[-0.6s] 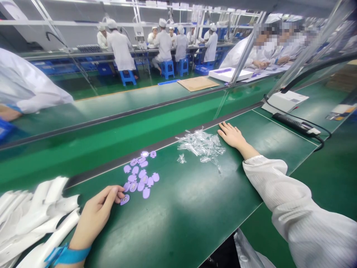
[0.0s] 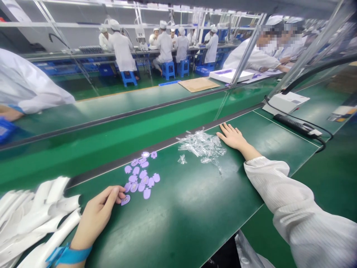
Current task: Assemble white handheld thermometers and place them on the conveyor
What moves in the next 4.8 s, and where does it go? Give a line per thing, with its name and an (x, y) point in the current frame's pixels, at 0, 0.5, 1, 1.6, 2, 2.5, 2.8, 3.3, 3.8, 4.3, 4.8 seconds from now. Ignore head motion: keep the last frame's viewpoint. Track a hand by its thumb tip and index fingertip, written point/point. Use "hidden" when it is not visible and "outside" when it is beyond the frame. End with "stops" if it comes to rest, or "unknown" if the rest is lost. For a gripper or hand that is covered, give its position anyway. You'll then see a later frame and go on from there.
pile of purple oval caps: (139, 176) (139, 176) (139, 176) (139, 176) (139, 176) (139, 176) (139, 176) (137, 190) (141, 179) (142, 176) (147, 175)
left hand: (119, 188)/(123, 193) (120, 188)/(123, 193) (120, 188)/(123, 192) (120, 188)/(123, 192) (119, 188)/(123, 193) (130, 172)/(131, 162) (146, 163)/(149, 156) (143, 196)/(136, 171) (150, 172)/(148, 162) (152, 174)/(151, 174) (154, 179)/(152, 173)
right hand: (217, 133)/(220, 124) (219, 133)/(223, 134) (224, 133)/(225, 141) (223, 134)/(225, 142) (223, 134)/(226, 142) (226, 126)/(225, 131) (194, 159)/(190, 155) (145, 191)/(142, 167) (142, 184)/(140, 172) (146, 182)/(149, 174) (147, 157)/(152, 160)

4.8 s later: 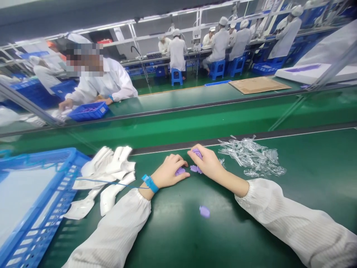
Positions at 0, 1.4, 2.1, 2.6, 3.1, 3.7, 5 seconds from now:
pile of purple oval caps: (189, 167) (183, 172) (192, 175) (192, 176) (190, 179) (192, 180) (173, 181)
left hand: (189, 174)/(187, 168) (188, 177)/(184, 154) (195, 182)/(196, 165) (197, 189)/(196, 165) (196, 183)/(195, 164) (199, 189)/(198, 167) unknown
right hand: (189, 151)/(192, 155) (188, 163)/(183, 155) (204, 146)/(197, 149) (204, 148)/(198, 149) (191, 161)/(183, 158) (196, 159)/(187, 159) (173, 187)/(174, 166)

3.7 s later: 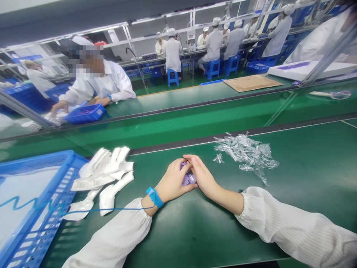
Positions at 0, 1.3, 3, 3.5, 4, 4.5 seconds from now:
pile of purple oval caps: (189, 176) (172, 176) (175, 181) (167, 167) (177, 170) (164, 172)
right hand: (193, 156)/(184, 157) (170, 184)/(171, 164) (166, 174)/(165, 177) (176, 214)/(172, 170) (180, 180)/(181, 156) (174, 186)/(174, 159)

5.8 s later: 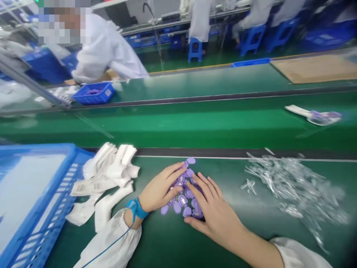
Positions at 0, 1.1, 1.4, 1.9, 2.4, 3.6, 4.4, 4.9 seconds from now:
pile of purple oval caps: (183, 192) (178, 206) (179, 201) (177, 208) (180, 198) stops
white and purple thermometer body: (315, 116) (315, 116) (315, 116) (315, 116) (315, 116) (221, 231) (216, 231) (219, 236)
left hand: (179, 186)/(186, 166) (184, 186)/(192, 176) (184, 181)/(191, 175) (186, 179)/(191, 173) (185, 175)/(190, 173) (212, 237)/(216, 229) (220, 249)/(218, 229) (222, 252)/(220, 233)
right hand: (185, 215)/(185, 182) (178, 222)/(181, 190) (182, 217)/(185, 190) (191, 207)/(193, 205) (211, 158)/(217, 153) (269, 236)/(253, 236) (240, 242)/(244, 252) (236, 246)/(243, 257)

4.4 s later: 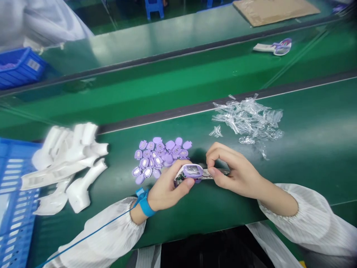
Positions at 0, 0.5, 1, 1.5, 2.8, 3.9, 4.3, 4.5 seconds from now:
white and purple thermometer body: (196, 173) (199, 176) (199, 175) (200, 177) (203, 155) (190, 152) (199, 167) (191, 164)
white thermometer shell half: hidden hidden (91, 134) (91, 134) (76, 142) (184, 162) (190, 183) (183, 181)
small clear plastic piece: hidden hidden (241, 128) (229, 132) hidden hidden hidden hidden
left hand: (194, 179)/(194, 168) (197, 181)/(196, 171) (197, 179)/(198, 173) (197, 180)/(199, 174) (198, 180)/(193, 173) (182, 165)/(186, 151) (196, 187)/(196, 165) (195, 188)/(191, 161)
right hand: (209, 168)/(211, 172) (206, 172)/(210, 176) (243, 128)/(243, 132) (240, 133)/(236, 136) (87, 132)/(76, 140) (209, 163)/(193, 150) (199, 187)/(186, 152) (195, 181)/(180, 167)

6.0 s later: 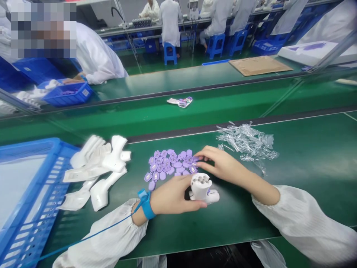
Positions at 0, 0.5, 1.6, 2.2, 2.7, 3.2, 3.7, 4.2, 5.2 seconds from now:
white and purple thermometer body: (202, 190) (197, 182) (196, 183) (194, 179) (188, 169) (186, 169) (190, 170) (189, 155) (189, 154)
white thermometer shell half: (201, 192) (196, 183) (195, 184) (192, 180) (187, 171) (184, 171) (187, 172) (192, 156) (192, 156)
purple oval cap: hidden hidden (189, 149) (195, 161) (198, 151) (191, 164) (198, 167) hidden hidden
left hand: (208, 205)/(206, 192) (203, 192)/(201, 183) (202, 188)/(200, 180) (201, 186)/(197, 177) (195, 177)/(193, 169) (197, 179)/(193, 168) (195, 176)/(190, 170) (187, 162)/(189, 149) (187, 161)/(189, 149)
right hand: (197, 162)/(193, 158) (194, 151)/(192, 153) (190, 152)/(188, 154) (199, 155)/(195, 160) (195, 157)/(191, 146) (191, 167)/(184, 161) (189, 170)/(189, 168) (195, 160)/(191, 154) (192, 157)/(189, 150)

